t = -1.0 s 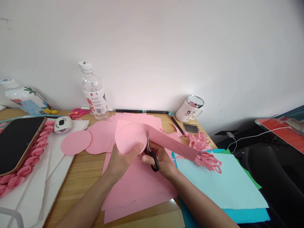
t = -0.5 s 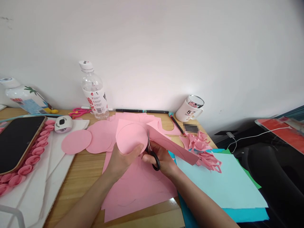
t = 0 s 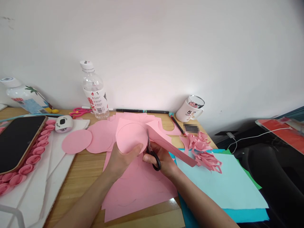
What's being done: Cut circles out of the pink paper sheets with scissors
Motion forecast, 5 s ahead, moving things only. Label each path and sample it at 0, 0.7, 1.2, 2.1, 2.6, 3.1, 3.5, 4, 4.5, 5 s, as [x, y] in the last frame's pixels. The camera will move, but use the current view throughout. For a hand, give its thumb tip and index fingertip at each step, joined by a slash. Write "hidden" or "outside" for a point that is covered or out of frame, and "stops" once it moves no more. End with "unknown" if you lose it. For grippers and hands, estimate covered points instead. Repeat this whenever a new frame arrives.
pink paper sheet with cutouts: [169, 144] [166, 144] [166, 144] [170, 150] [171, 151] [172, 148] [182, 154] [176, 147] stops
left hand: [144, 145]/[141, 139] [140, 141]/[138, 138] [142, 142]/[140, 141] [143, 146]/[141, 139] [141, 145]/[138, 146] [143, 146]/[142, 146] [147, 147]/[142, 150] [142, 141]/[143, 148] [143, 145]/[140, 158] [142, 144]/[141, 158]

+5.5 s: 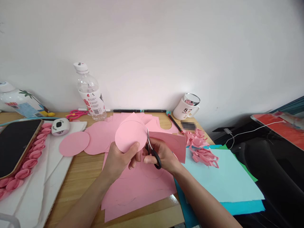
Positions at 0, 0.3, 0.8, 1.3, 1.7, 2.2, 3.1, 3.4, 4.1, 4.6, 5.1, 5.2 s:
left hand: [139, 144]/[136, 159] [138, 144]/[137, 158] [139, 144]/[136, 159] [139, 143]/[134, 158] [139, 142]/[134, 156] [140, 143]/[130, 155] [139, 144]/[130, 154] [140, 144]/[131, 153] [138, 143]/[130, 150] [139, 141]/[135, 157] [139, 142]/[133, 159] [139, 143]/[133, 159]
right hand: [143, 165]/[145, 153] [143, 164]/[144, 153] [142, 160]/[146, 153] [142, 157]/[147, 155] [141, 156]/[147, 155] [140, 160]/[146, 154] stops

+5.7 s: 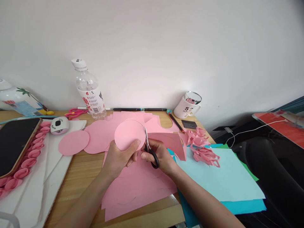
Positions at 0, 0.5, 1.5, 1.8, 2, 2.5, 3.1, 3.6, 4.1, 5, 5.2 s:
left hand: [139, 141]/[134, 157] [139, 141]/[131, 155] [140, 143]/[132, 155] [140, 144]/[131, 156] [140, 143]/[130, 156] [139, 143]/[130, 155] [139, 142]/[131, 155] [141, 144]/[131, 155] [141, 144]/[131, 155] [139, 142]/[128, 155] [138, 142]/[128, 155]

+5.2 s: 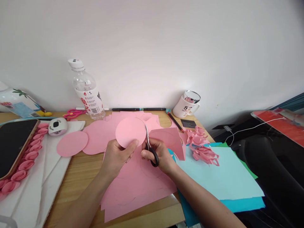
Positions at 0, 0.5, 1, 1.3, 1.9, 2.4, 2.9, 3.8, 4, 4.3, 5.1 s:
pink paper sheet with cutouts: [168, 139] [168, 139] [166, 146] [166, 146] [166, 147] [167, 145] [167, 141] stops
left hand: [137, 142]/[127, 156] [135, 138]/[132, 153] [140, 143]/[133, 158] [140, 144]/[133, 158] [139, 144]/[133, 157] [138, 143]/[132, 156] [137, 142]/[132, 156] [139, 144]/[129, 153] [138, 144]/[129, 153] [138, 143]/[127, 153] [136, 142]/[131, 155]

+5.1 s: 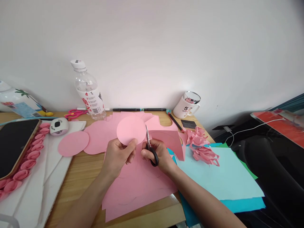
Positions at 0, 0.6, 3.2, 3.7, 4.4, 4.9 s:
black-handled scissors: [150, 147] [150, 147] hidden hidden [166, 158] [145, 146]
pink paper circle: [132, 130] [132, 131] [124, 147] [123, 148] [140, 156] [120, 132]
pink paper sheet with cutouts: [168, 140] [167, 138] [151, 166] stops
left hand: [137, 142]/[132, 155] [137, 142]/[130, 156] [115, 144]/[118, 149] [115, 145]/[117, 150] [130, 149]/[128, 156] [128, 135]/[127, 142]
right hand: [138, 153]/[146, 154] [138, 153]/[143, 149] unknown

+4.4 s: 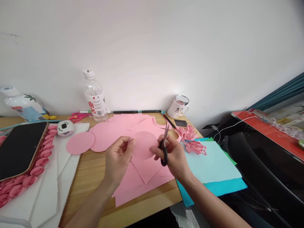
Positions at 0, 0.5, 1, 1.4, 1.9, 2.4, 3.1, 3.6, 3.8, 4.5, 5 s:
black-handled scissors: [164, 145] [147, 139] [148, 140] [149, 140] [148, 140] [149, 140] [149, 140] [152, 136] [156, 134] [149, 139] [149, 140]
pink paper circle: [144, 145] [126, 128] [131, 133] [131, 134] [130, 134] [131, 134] [131, 134] [133, 134] [134, 134] [132, 132] [132, 132]
left hand: [136, 140]/[134, 146] [132, 130]/[132, 137] [136, 136]/[135, 149] [136, 137]/[133, 149] [136, 138]/[131, 150] [136, 138]/[132, 150] [136, 137]/[131, 151] [138, 136]/[138, 144] [140, 136]/[140, 146] [136, 136]/[130, 149] [136, 136]/[129, 149]
right hand: [150, 150]/[159, 144] [141, 146]/[139, 142] [144, 145]/[143, 146] [144, 145]/[144, 146] [143, 145]/[147, 146] [143, 145]/[149, 146] [142, 144]/[146, 147] [143, 140]/[145, 138] [144, 138]/[148, 135] [142, 145]/[144, 145] [142, 145]/[146, 145]

